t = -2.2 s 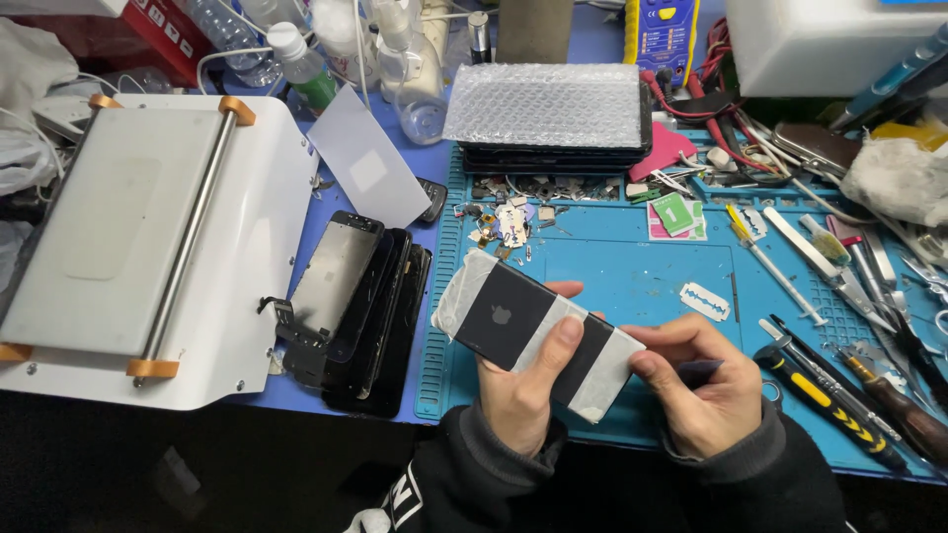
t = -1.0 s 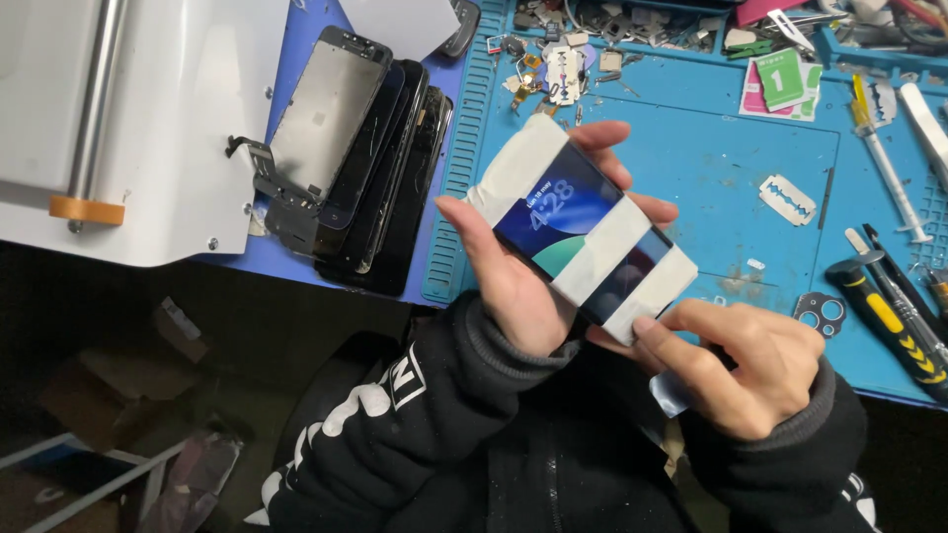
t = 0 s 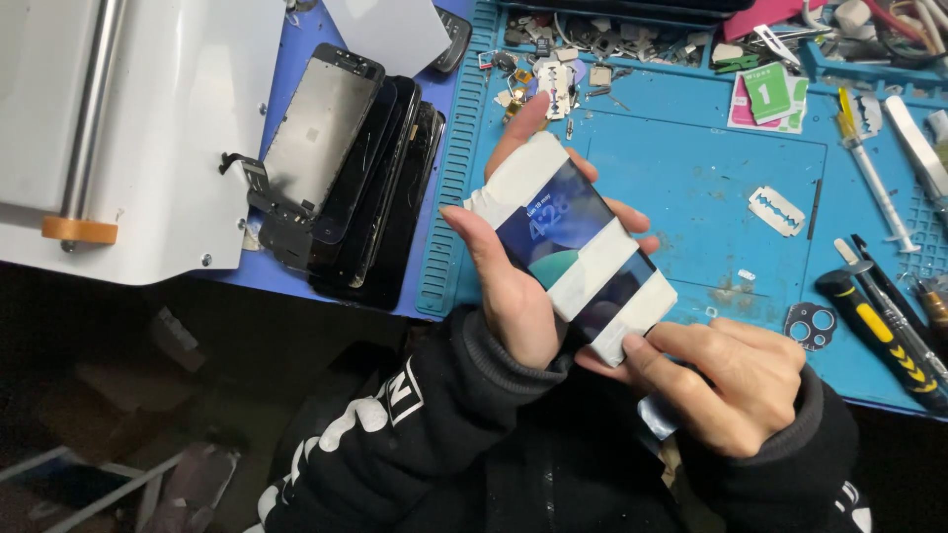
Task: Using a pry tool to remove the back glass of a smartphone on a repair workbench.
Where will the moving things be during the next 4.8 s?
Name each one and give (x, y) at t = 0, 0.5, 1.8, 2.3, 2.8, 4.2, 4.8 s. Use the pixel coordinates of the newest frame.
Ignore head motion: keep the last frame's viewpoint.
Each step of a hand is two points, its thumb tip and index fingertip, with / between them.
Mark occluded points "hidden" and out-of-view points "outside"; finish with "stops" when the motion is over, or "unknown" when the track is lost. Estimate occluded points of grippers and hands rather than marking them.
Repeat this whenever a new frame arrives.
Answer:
black iPhone wrapped with masking tape: (575, 252) (611, 201) (608, 203) (618, 219) stops
thin dark blue plastic pry card: (658, 416) (738, 337) (748, 294) (756, 303) (759, 310) (753, 303) (746, 298)
left hand: (430, 215)/(546, 128) (640, 221)/(594, 146) (651, 210)/(595, 149) (660, 228)/(606, 160) (658, 237)/(599, 164) (651, 246)/(600, 179) (656, 251)/(600, 186)
right hand: (636, 372)/(633, 341) (671, 307)/(689, 305) (677, 279)/(674, 272) (681, 291)/(684, 279) (683, 289)/(683, 274) (684, 294)/(678, 278) (679, 282)/(676, 280)

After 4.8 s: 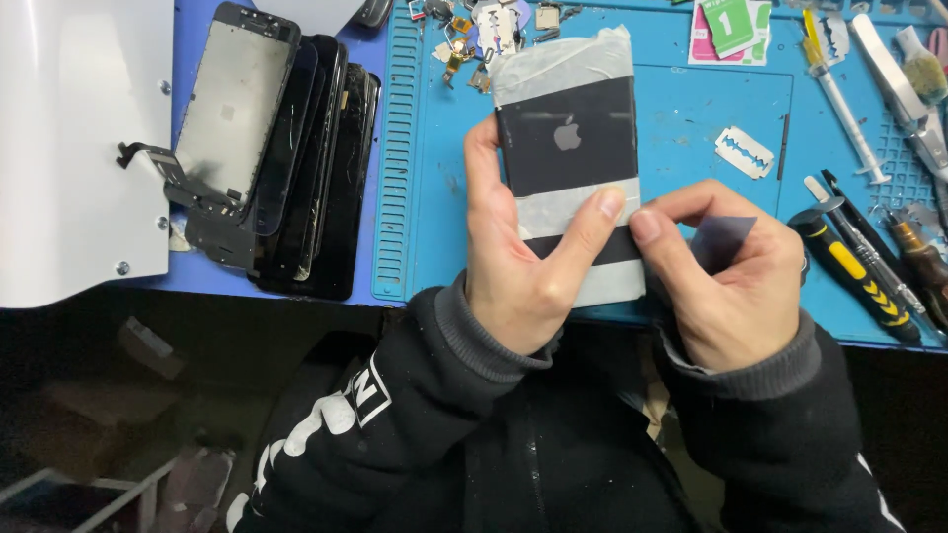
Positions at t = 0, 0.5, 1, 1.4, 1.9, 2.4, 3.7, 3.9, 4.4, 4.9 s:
black iPhone wrapped with masking tape: (572, 170) (541, 161) (544, 175) (538, 179) (539, 181) (545, 194) (548, 181) (553, 192) (552, 186) (544, 186)
thin dark blue plastic pry card: (718, 243) (695, 238) (663, 236) (666, 242) (652, 243) (643, 238) (699, 273) (698, 270) (706, 282) (703, 284)
left hand: (616, 201)/(551, 131) (594, 181)/(513, 126) (602, 191)/(535, 139) (601, 199)/(539, 149) (603, 208)/(527, 144) (616, 220)/(561, 158) (615, 200)/(550, 132) (624, 212)/(554, 138) (614, 205)/(552, 133) (612, 203)/(547, 133)
right hand: (648, 231)/(645, 229) (684, 242)/(715, 238) (656, 234)/(662, 200) (654, 231)/(682, 237) (643, 236)/(663, 234) (640, 239)/(659, 225) (651, 227)/(674, 215) (652, 224)/(676, 208) (653, 238)/(676, 227) (651, 235)/(674, 223)

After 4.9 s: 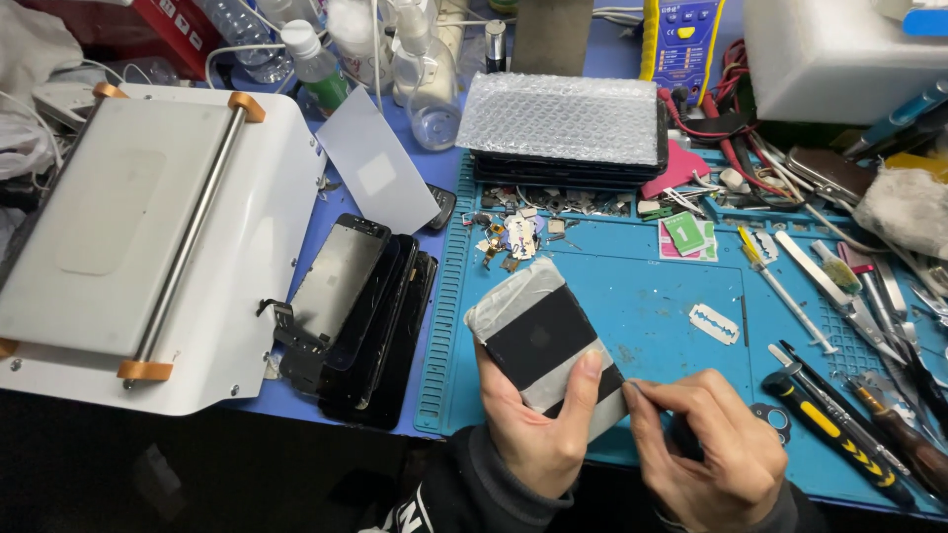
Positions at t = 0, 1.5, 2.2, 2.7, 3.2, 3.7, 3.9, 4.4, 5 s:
thin dark blue plastic pry card: (674, 426) (648, 415) (647, 412) (651, 424) (648, 417) (649, 407) (656, 412) (654, 420) (655, 420)
left hand: (596, 362)/(547, 312) (587, 361)/(539, 318) (587, 368)/(543, 328) (587, 368)/(538, 327) (585, 368)/(535, 327) (587, 369)/(540, 329) stops

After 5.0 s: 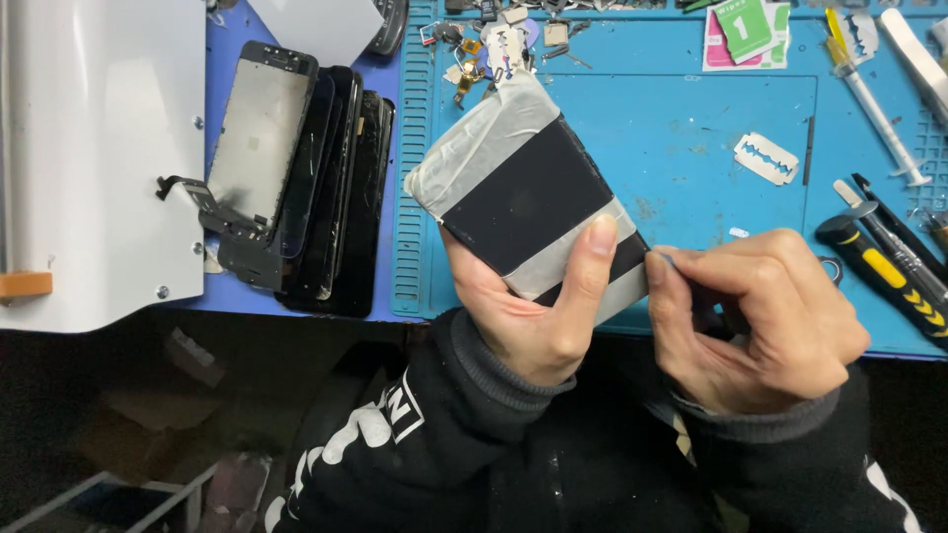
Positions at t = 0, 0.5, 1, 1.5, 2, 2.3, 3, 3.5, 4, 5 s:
black iPhone wrapped with masking tape: (529, 204) (532, 207) (529, 204) (531, 206) (541, 196) (555, 191) (570, 196) (605, 208) (583, 190) (570, 182)
thin dark blue plastic pry card: (696, 296) (699, 301) (696, 301) (735, 243) (769, 261) (706, 244) (724, 232) (743, 239) (758, 239) (741, 239)
left hand: (602, 232)/(542, 181) (605, 235)/(540, 187) (603, 232)/(533, 176) (596, 221)/(528, 156) (598, 211)/(542, 147) (622, 226)/(558, 139) (631, 224)/(580, 130) (662, 241)/(629, 141) (629, 217)/(588, 115) (626, 207)/(583, 112)
right hand: (652, 257)/(678, 258) (651, 255)/(674, 255) (652, 252)/(675, 251) (685, 229)/(712, 232) (692, 250)/(678, 228) (645, 243)/(640, 234) (667, 233)/(654, 229) (677, 225)/(679, 258) (675, 243)/(653, 230) (659, 257)/(653, 227)

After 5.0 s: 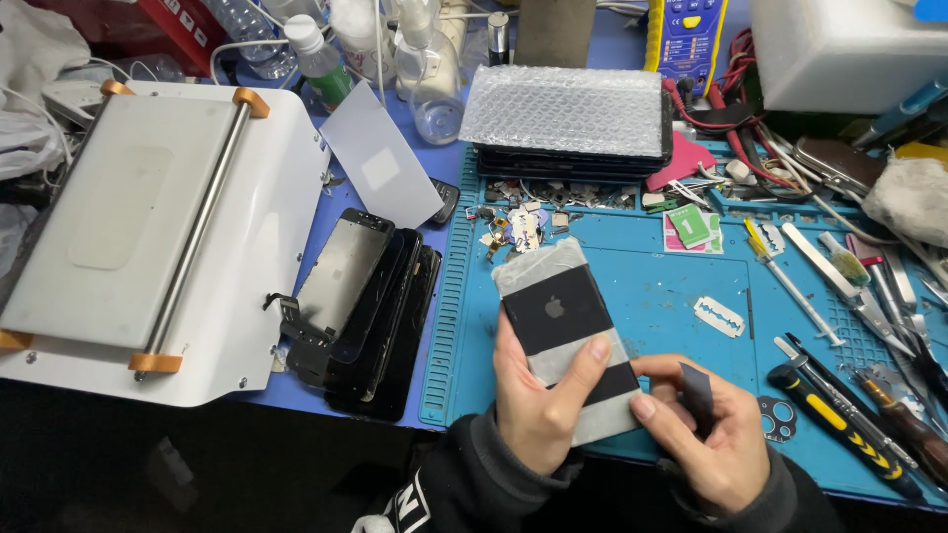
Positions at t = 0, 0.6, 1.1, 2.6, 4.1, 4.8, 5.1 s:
black iPhone wrapped with masking tape: (567, 339) (582, 347) (589, 355) (569, 352) (545, 336) (547, 340) (555, 348)
thin dark blue plastic pry card: (696, 394) (691, 399) (700, 405) (704, 397) (669, 392) (639, 389) (631, 387)
left hand: (604, 345)/(574, 292) (615, 359)/(592, 302) (621, 365)/(604, 303) (595, 355)/(577, 308) (585, 348)/(544, 312) (596, 362)/(537, 313) (604, 371)/(546, 319)
right hand: (639, 407)/(631, 383) (651, 387)/(639, 396) (648, 400)/(649, 414) (644, 398)/(634, 399) (667, 384)/(669, 386) (632, 393)/(641, 377) (628, 387)/(638, 373)

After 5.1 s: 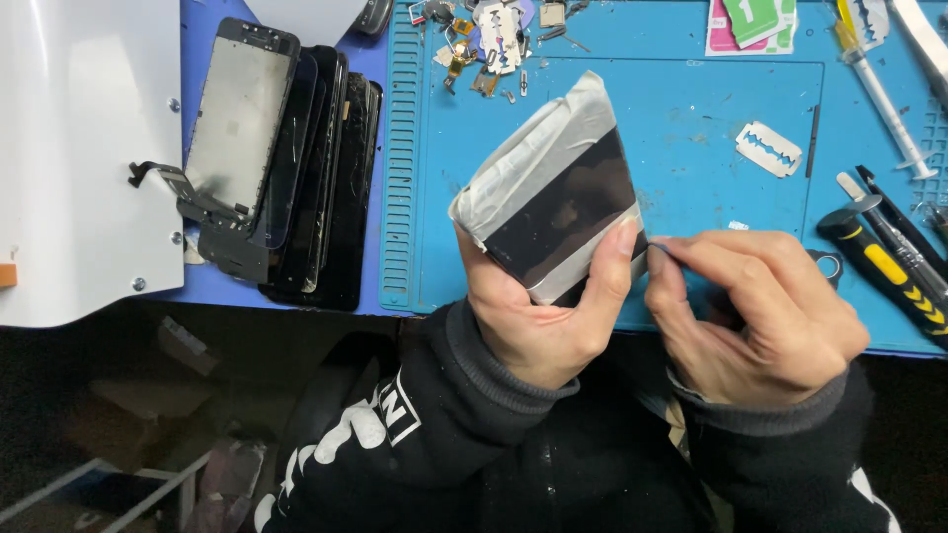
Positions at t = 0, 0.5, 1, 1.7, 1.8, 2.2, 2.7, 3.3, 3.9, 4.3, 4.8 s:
black iPhone wrapped with masking tape: (557, 203) (563, 208) (555, 206) (546, 204) (540, 203) (540, 202) (536, 194) (551, 199) stops
thin dark blue plastic pry card: (667, 249) (657, 246) (658, 244) (658, 246) (655, 247) (656, 237) (663, 239) (704, 275) (706, 282) (706, 292) (706, 282)
left hand: (630, 234)/(543, 156) (631, 237)/(553, 171) (622, 237)/(547, 166) (620, 236)/(527, 162) (614, 237)/(527, 165) (617, 239)/(525, 157) (612, 227)/(531, 156) (622, 223)/(547, 148) (630, 229)/(549, 151) (619, 220)/(552, 147) (629, 221)/(543, 133)
right hand: (660, 246)/(682, 231) (649, 251)/(671, 236) (655, 243)/(675, 239) (652, 241)/(678, 245) (651, 250)/(673, 242) (657, 242)/(679, 233) (663, 240)/(687, 240) (665, 237)/(703, 224) (672, 236)/(703, 226) (663, 252)/(694, 240) (667, 242)/(698, 224)

